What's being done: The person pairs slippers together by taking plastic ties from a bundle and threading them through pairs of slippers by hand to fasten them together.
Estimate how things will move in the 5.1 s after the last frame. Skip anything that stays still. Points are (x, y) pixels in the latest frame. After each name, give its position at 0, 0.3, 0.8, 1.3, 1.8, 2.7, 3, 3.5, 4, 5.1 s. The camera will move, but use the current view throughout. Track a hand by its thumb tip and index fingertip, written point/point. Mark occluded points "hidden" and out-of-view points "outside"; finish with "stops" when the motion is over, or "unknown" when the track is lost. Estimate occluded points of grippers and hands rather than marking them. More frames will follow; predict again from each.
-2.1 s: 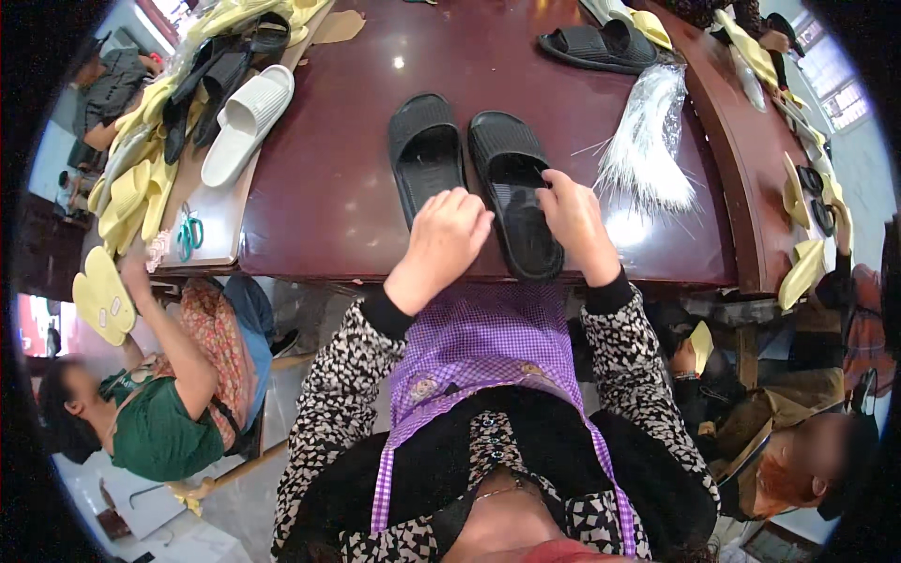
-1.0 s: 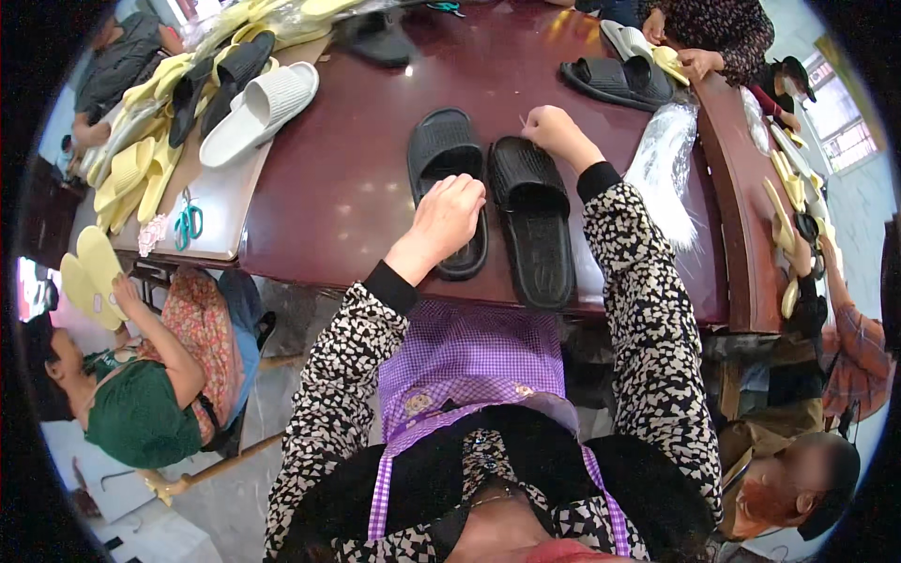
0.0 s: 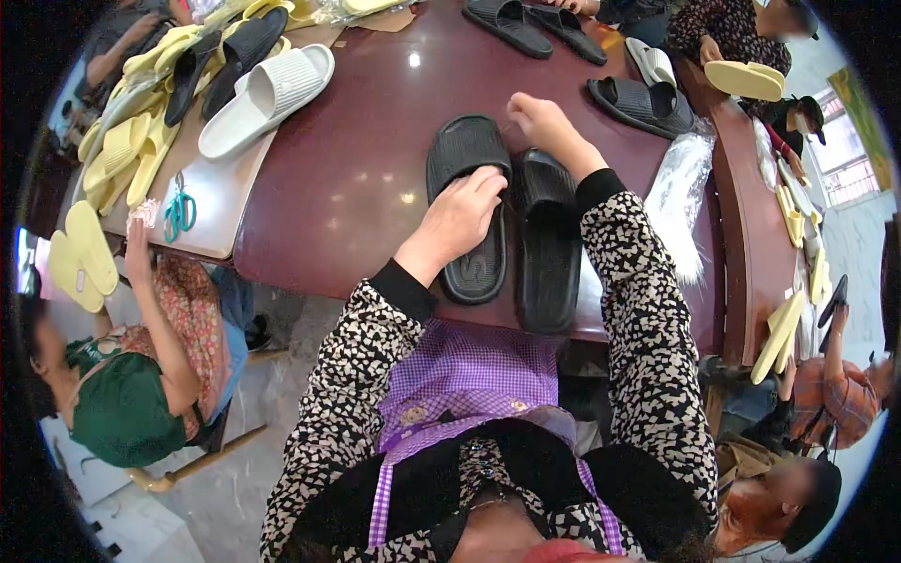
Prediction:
black slipper: (469, 208) (475, 210) (492, 238) (492, 238) (492, 238) (492, 238) (492, 238) (488, 208) (746, 207) (772, 193)
black slipper: (546, 242) (546, 242) (546, 242) (546, 242) (546, 242) (546, 242) (546, 242) (558, 224) (764, 243) (791, 259)
thin plastic tie: (508, 141) (523, 146) (536, 130) (537, 134) (538, 140) (536, 142) (533, 130) (519, 141) hidden hidden
left hand: (496, 200)/(502, 187) (498, 180)/(504, 162) (531, 139)/(532, 136) (529, 134)/(532, 137) (529, 135)/(534, 139) (528, 143)/(533, 145) (456, 104)/(460, 95) (424, 128)/(427, 122) (423, 132)/(425, 127) (413, 136)/(414, 129)
right hand: (511, 117)/(509, 114) (538, 106)/(536, 105) (543, 129)/(542, 124) (548, 145)/(546, 140) (549, 148)/(549, 142) (548, 149)/(547, 145) (568, 160)/(569, 149) (515, 186)/(527, 165) (776, 202)/(781, 204) (666, 252)/(667, 256)

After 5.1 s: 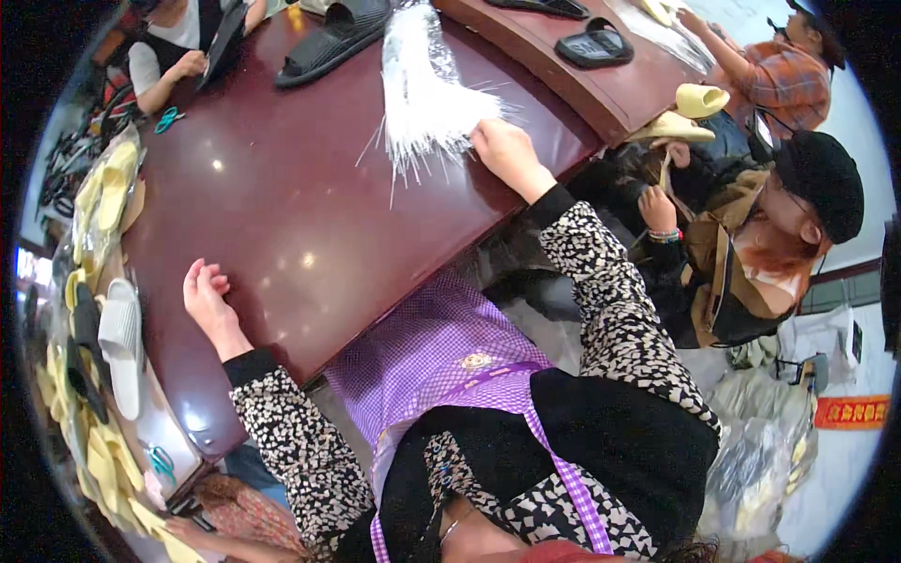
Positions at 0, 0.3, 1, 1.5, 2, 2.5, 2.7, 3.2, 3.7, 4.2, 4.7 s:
yellow slipper: hidden hidden (134, 376) (134, 376) (134, 376) (134, 376) (140, 373) (176, 329) (252, 273) (237, 253) (238, 225)
yellow slipper: hidden hidden (115, 315) (115, 315) (115, 315) (115, 315) (132, 300) (189, 238) (319, 178) (351, 174) (343, 181)
thin plastic tie: hidden (471, 132) (383, 189) (306, 156) (171, 289) (226, 257) (255, 185) (293, 88) (346, 105) (402, 127) (271, 36)
left hand: (203, 267)/(200, 260) (204, 266)/(200, 259) (356, 198)/(361, 184) (312, 195)/(322, 186) (192, 294)/(194, 283) (201, 297)/(190, 281) (156, 399)/(144, 401) (179, 366)/(183, 354) (237, 329)/(243, 317) (173, 269)/(175, 252) (333, 192)/(339, 168)
right hand: (475, 132)/(481, 132) (482, 123)/(487, 122) (413, 180)/(413, 177) (390, 174)/(372, 166) (442, 100)/(433, 89) (289, 245)/(271, 247) (319, 198)/(306, 201) (328, 147)/(320, 151) (360, 128)/(357, 148) (349, 71)/(357, 91) (322, 80)/(293, 105)

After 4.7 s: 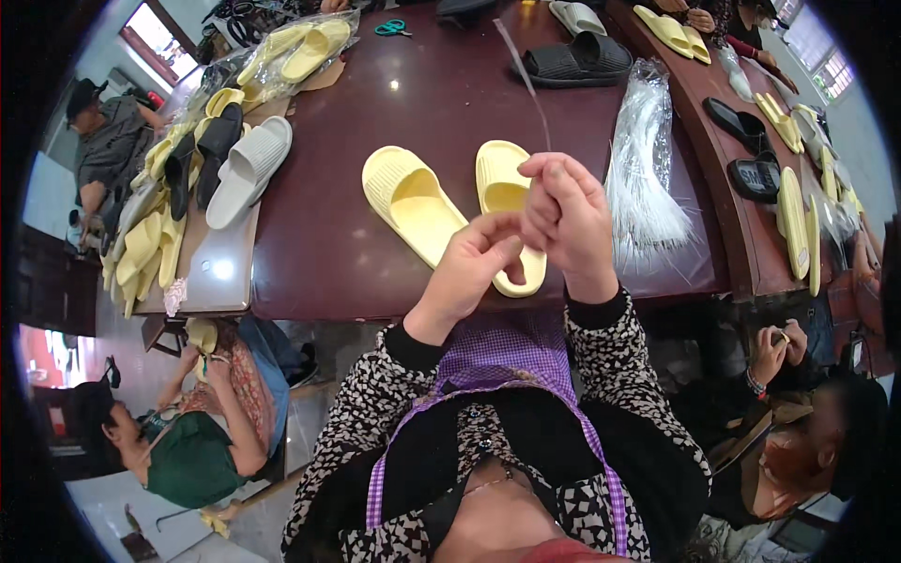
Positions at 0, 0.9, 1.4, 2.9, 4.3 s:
thin plastic tie: (532, 99) (513, 297) (516, 305) (388, 133) (426, 110)
left hand: (517, 240)/(529, 223) (474, 304)/(475, 296) (473, 304)/(474, 298) (439, 199)/(437, 191) (439, 204)/(439, 186)
right hand: (555, 163)/(527, 169) (552, 256)/(556, 263) (550, 263)/(557, 274) (405, 140)/(405, 137) (440, 116)/(443, 115)

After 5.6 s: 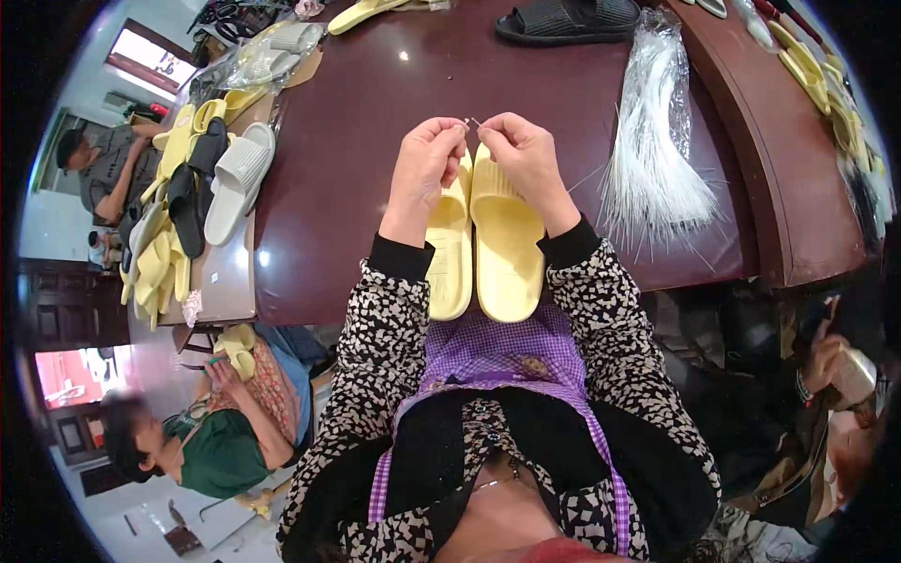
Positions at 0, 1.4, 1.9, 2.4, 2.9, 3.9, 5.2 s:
yellow slipper: (449, 246) (449, 246) (449, 246) (468, 211) (751, 56) (745, 61) (745, 61)
yellow slipper: (507, 236) (507, 236) (507, 236) (537, 219) (779, 114) (768, 112) (768, 112)
thin plastic tie: (473, 122) (476, 140) hidden hidden hidden hidden hidden
left hand: (461, 128)/(464, 129) (472, 142)/(472, 143) (382, 156)/(379, 146) (383, 185)/(383, 176) (394, 172)/(396, 164) (401, 184)/(398, 176) (457, 190)/(462, 187)
right hand: (483, 131)/(482, 133) (483, 145)/(482, 146) (530, 178)/(528, 160) (503, 200)/(502, 174) (779, 97)/(783, 79) (556, 232)/(550, 225) (632, 205)/(641, 193)

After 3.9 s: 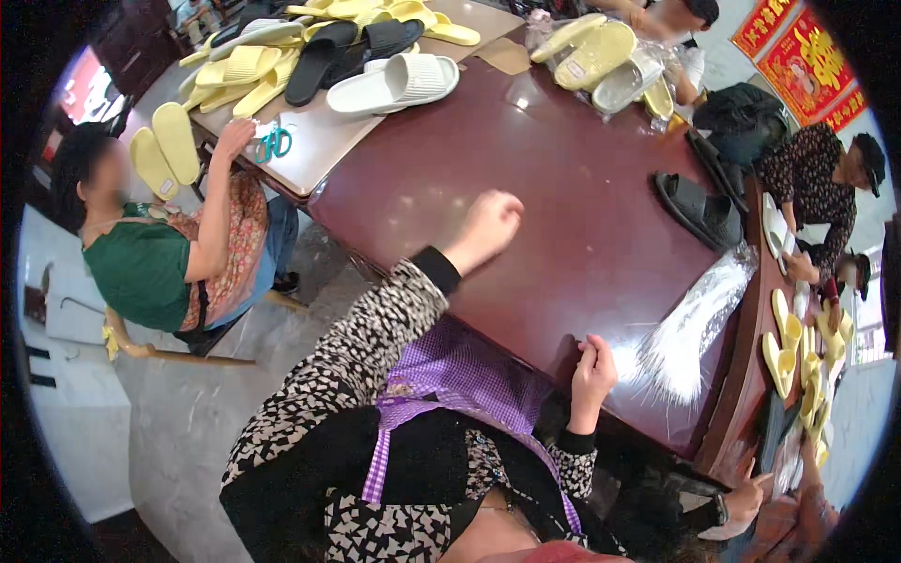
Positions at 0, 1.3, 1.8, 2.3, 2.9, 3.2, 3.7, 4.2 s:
thin plastic tie: hidden hidden (643, 348) (596, 332) (613, 295) (575, 288) (530, 406) (496, 332)
left hand: (511, 213)/(513, 206) (548, 257)/(552, 258) (541, 251)/(543, 250) (589, 321)/(602, 317) (572, 273)/(577, 272) (530, 264)/(533, 264) (514, 388)/(517, 389) (440, 307)/(444, 303)
right hand: (591, 346)/(590, 338) (652, 365)/(661, 361) (639, 364)/(642, 358) (590, 347)/(591, 341) (652, 324)/(674, 307) (648, 326)/(669, 312) (652, 323)/(675, 309) (663, 329)/(677, 314)

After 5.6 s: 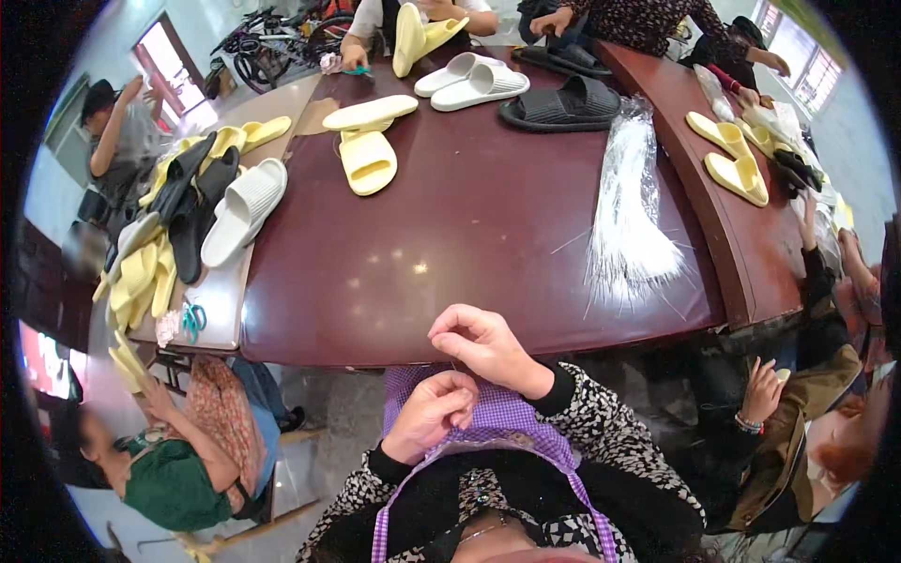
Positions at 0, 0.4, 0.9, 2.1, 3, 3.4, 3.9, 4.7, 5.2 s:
yellow slipper: hidden hidden hidden (295, 267) (295, 267) (289, 269) (325, 266) (374, 306) (318, 239)
yellow slipper: hidden hidden hidden (365, 259) (365, 259) (370, 256) (421, 248) (488, 257) (488, 257)
thin plastic tie: (443, 359) (448, 214) (452, 221) (453, 233) (449, 229) (432, 250) (481, 245) (500, 160) (449, 56)
left hand: (466, 391)/(474, 387) (431, 397)/(435, 395) (368, 519)/(366, 520) (318, 451)/(314, 450) (323, 492)/(318, 489) (260, 303)/(259, 297) (308, 278)/(315, 276) (342, 243)/(338, 222) (455, 284)/(477, 283)
right hand: (440, 333)/(437, 331) (446, 219)/(444, 221) (451, 237)/(449, 240) (452, 238)/(451, 239) (449, 239)/(446, 243) (422, 253)/(427, 258) (475, 241)/(476, 249) (526, 178)/(524, 176) (474, 113)/(442, 112)

